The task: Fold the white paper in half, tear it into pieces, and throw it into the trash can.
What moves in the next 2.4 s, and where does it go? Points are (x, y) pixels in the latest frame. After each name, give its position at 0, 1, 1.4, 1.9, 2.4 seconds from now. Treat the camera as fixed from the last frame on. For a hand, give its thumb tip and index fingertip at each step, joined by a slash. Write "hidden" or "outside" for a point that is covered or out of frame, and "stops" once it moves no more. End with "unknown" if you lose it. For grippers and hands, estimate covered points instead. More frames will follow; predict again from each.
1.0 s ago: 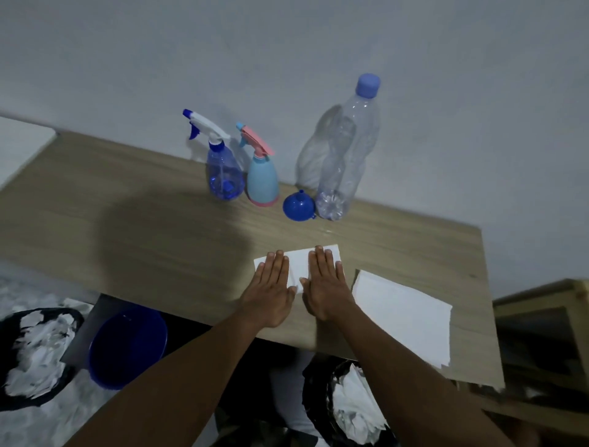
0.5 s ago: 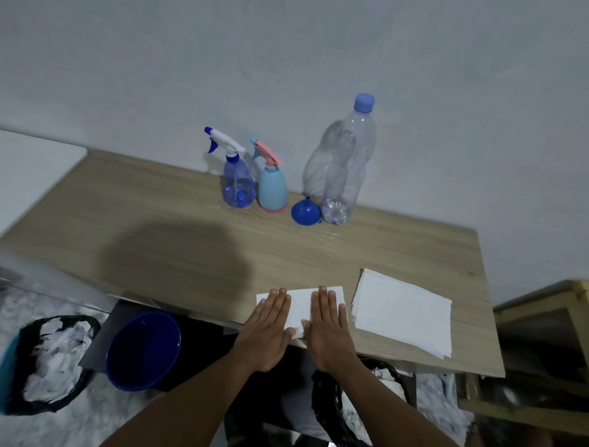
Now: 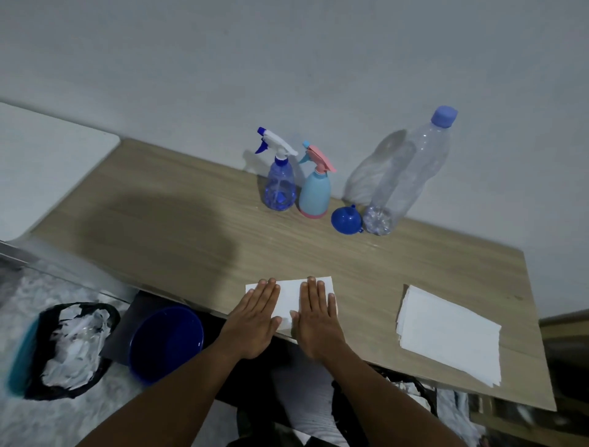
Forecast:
white paper sheet: (290, 301) (244, 244) (257, 276) (371, 399) outside
left hand: (277, 315)/(273, 287) (218, 257)/(222, 239) (228, 278)/(234, 264) (328, 392)/(330, 393) outside/(417, 432)
right hand: (295, 311)/(307, 285) (268, 252)/(265, 239) (292, 277)/(284, 274) (413, 423)/(411, 416) outside

